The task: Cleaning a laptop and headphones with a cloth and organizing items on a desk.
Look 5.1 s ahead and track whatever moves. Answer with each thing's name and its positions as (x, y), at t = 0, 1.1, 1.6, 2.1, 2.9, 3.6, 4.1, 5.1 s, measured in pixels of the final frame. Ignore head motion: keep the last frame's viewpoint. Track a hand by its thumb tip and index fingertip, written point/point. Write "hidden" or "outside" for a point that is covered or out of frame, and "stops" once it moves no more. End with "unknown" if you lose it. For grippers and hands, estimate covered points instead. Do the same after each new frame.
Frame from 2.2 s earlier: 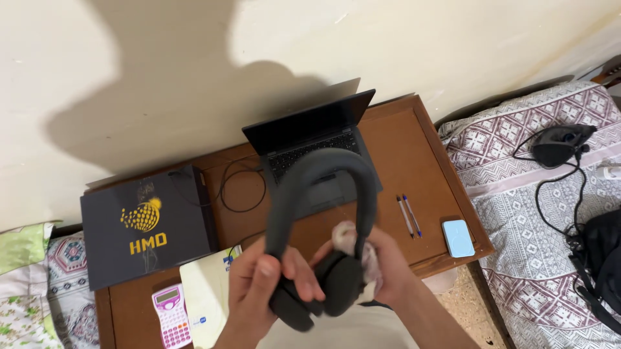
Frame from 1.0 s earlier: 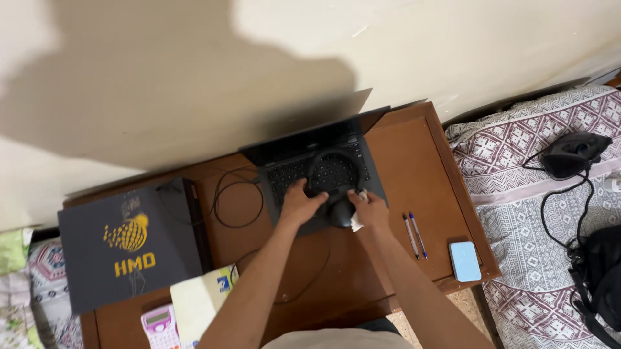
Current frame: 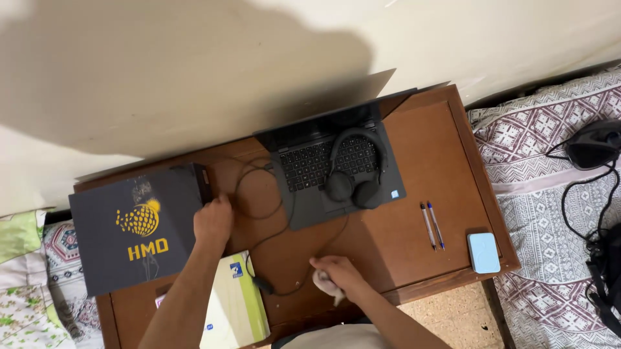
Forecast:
pinkish white cloth: (328, 284) (319, 239) (359, 164) (317, 198) (371, 302) (430, 274) (424, 273) (296, 310)
blue pen: (436, 225) (436, 225) (436, 225) (436, 225) (436, 225) (436, 225) (430, 228) (280, 278)
black-capped pen: (428, 226) (428, 226) (428, 226) (428, 226) (428, 226) (428, 226) (425, 229) (283, 271)
left hand: (228, 210)/(221, 195) (274, 167)/(285, 143) (336, 126)/(332, 94) (300, 186)/(300, 155) (272, 194)/(277, 197) (276, 215)/(284, 239) (310, 284)/(310, 292) (271, 341)/(249, 291)
right hand: (313, 263)/(319, 272) (315, 211)/(314, 206) (369, 148)/(361, 147) (315, 171)/(323, 174) (367, 271)/(367, 280) (427, 248)/(435, 255) (420, 238)/(434, 243) (278, 286)/(286, 286)

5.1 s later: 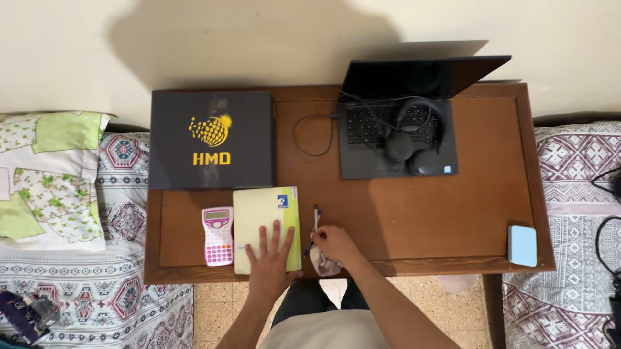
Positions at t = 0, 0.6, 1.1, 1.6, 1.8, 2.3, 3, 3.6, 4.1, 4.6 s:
pinkish white cloth: (324, 261) (321, 260) (350, 257) (351, 252) (342, 253) (354, 270) (395, 252) (356, 248) (354, 253) (368, 213)
blue pen: (314, 228) (306, 220) (295, 231) stops
light blue rectangular case: (522, 245) (522, 245) (522, 245) (512, 240) (511, 231) (486, 141) (489, 131) stops
left hand: (302, 278)/(290, 228) (299, 243)/(305, 227) (348, 234)/(339, 222) (358, 235)/(359, 229) (343, 234)/(345, 229) (350, 252)/(350, 247) (361, 232)/(380, 236) (327, 243)/(325, 226) (311, 274)/(314, 253) (329, 264)/(333, 243)
right hand: (312, 235)/(317, 238) (314, 235)/(327, 230) (380, 232)/(359, 240) (494, 247)/(536, 245) (495, 238)/(527, 236) (471, 151)/(500, 144) (405, 257)/(396, 238) (370, 261)/(361, 248) (364, 260)/(359, 248) (482, 197)/(473, 190)

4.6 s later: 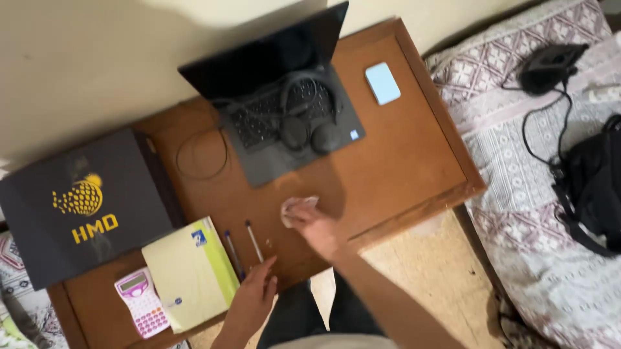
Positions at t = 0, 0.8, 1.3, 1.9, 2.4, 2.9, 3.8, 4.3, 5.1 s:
pinkish white cloth: (297, 210) (342, 240) (458, 196) (454, 108) (411, 62) (445, 120) (469, 182) (457, 158) (413, 220)
left hand: (275, 276)/(273, 254) (306, 266)/(299, 240) (307, 266)/(297, 246) (322, 238)/(298, 224) (338, 220)/(305, 200) (342, 224)/(317, 198) (342, 217)/(312, 192) (343, 215)/(315, 189) (218, 289)/(212, 280)
right hand: (394, 155)/(388, 150) (359, 227)/(350, 219) (458, 207)/(451, 188) (458, 120)/(459, 100) (415, 81)/(400, 59) (440, 137)/(432, 113) (464, 198)/(455, 173) (458, 176)/(446, 155) (409, 238)/(402, 217)

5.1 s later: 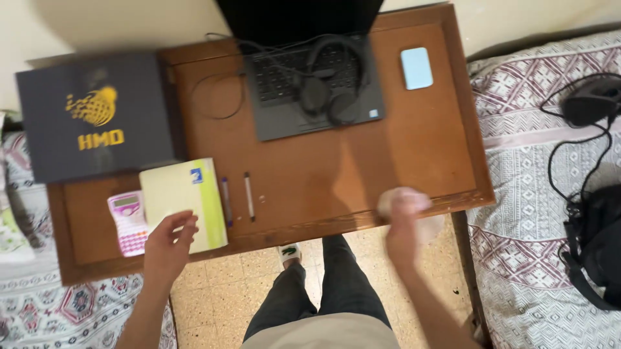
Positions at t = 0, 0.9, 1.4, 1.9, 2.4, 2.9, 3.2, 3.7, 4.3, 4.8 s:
pinkish white cloth: (403, 204) (286, 221) (257, 204) (230, 217) (215, 249) (235, 225) (239, 211) (230, 210) (224, 210) (208, 231)
blue pen: (227, 201) (227, 201) (227, 201) (227, 201) (227, 201) (227, 201) (227, 201) (205, 194) (180, 198) (153, 209)
black-capped pen: (249, 196) (249, 196) (249, 196) (249, 196) (249, 196) (232, 193) (233, 190) (207, 194) (189, 197) (172, 205)
pale green notebook: (184, 206) (174, 208) (179, 206) (153, 208) (173, 213) (167, 213) (170, 211) (170, 211) (170, 211) (163, 216)
pink calculator: (130, 223) (130, 223) (130, 223) (130, 223) (130, 223) (130, 223) (130, 223) (120, 218) (127, 209) (141, 221)
left hand: (194, 222)/(191, 213) (172, 241)/(137, 229) (174, 241)/(140, 235) (176, 250)/(169, 232) (116, 231)/(131, 228) (159, 264)/(159, 244) (170, 262)/(162, 240) (133, 226)/(90, 216) (144, 220)/(116, 212) (138, 222)/(124, 217)
right hand: (394, 222)/(392, 198) (273, 217)/(284, 221) (244, 207)/(253, 195) (211, 205)/(221, 204) (208, 220)/(208, 216) (216, 216)/(235, 208) (222, 204)/(245, 195) (214, 210)/(228, 202) (207, 215)/(224, 206) (193, 225)/(209, 214)

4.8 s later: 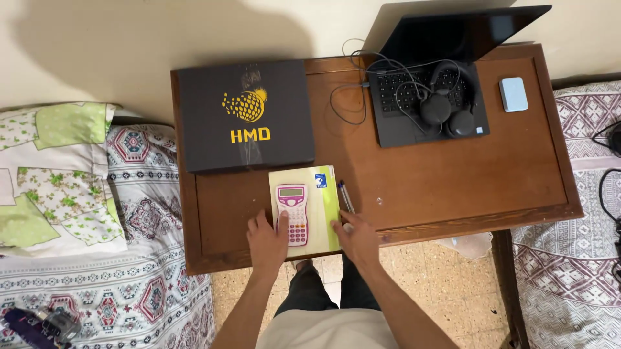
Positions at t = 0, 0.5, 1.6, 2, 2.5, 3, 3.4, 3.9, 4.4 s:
pinkish white cloth: (347, 228) (325, 227) (245, 228) (248, 228) (241, 235) (242, 237) (221, 245) (218, 220) (213, 235)
blue pen: (343, 197) (343, 197) (343, 197) (343, 197) (352, 200) (322, 202) (312, 203) stops
black-capped pen: (346, 197) (346, 197) (346, 197) (346, 197) (356, 199) (325, 200) (314, 202) stops
pale green notebook: (306, 211) (280, 211) stops
pink calculator: (292, 214) (268, 214) stops
left hand: (288, 215)/(266, 211) (265, 222)/(244, 216) (252, 220)/(247, 219) (253, 220)/(247, 219) (248, 230)/(243, 222) (250, 233)/(246, 223) (226, 236)/(226, 233) (238, 229)/(214, 211) (225, 178)/(180, 165)
right hand: (335, 221)/(344, 213) (311, 226)/(316, 210) (310, 228)/(316, 217) (310, 227)/(315, 214) (353, 209)/(368, 197) (324, 217)/(331, 207) (333, 213)/(338, 205) (359, 229)/(359, 219) (341, 216)/(347, 207)

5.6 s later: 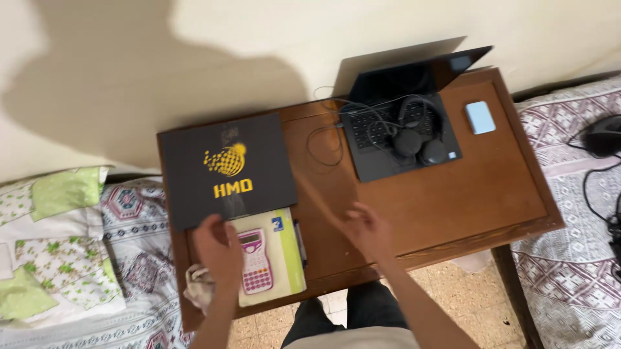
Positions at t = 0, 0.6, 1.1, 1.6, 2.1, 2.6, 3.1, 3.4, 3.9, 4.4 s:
light blue rectangular case: (479, 117) (479, 117) (479, 117) (479, 117) (479, 117) (479, 117) (500, 126) (486, 135) (350, 226) (199, 167)
black laptop: (401, 116) (401, 116) (417, 121) (410, 126) (388, 140) (381, 152) stops
left hand: (230, 224)/(218, 219) (360, 185)/(346, 180) (371, 170)/(357, 157) (358, 180)/(349, 161) (336, 192)/(327, 174) (331, 203)/(324, 183) (353, 233)/(344, 220) (365, 229)/(358, 222) (359, 223)/(340, 206) (222, 169)/(198, 170)
right hand: (355, 217)/(354, 204) (477, 155)/(477, 150) (466, 153)/(467, 139) (460, 157)/(460, 143) (444, 172)/(446, 155) (440, 180)/(443, 167) (491, 135)/(510, 124) (484, 147)/(497, 132) (362, 236)/(357, 228) (360, 260)/(354, 254)

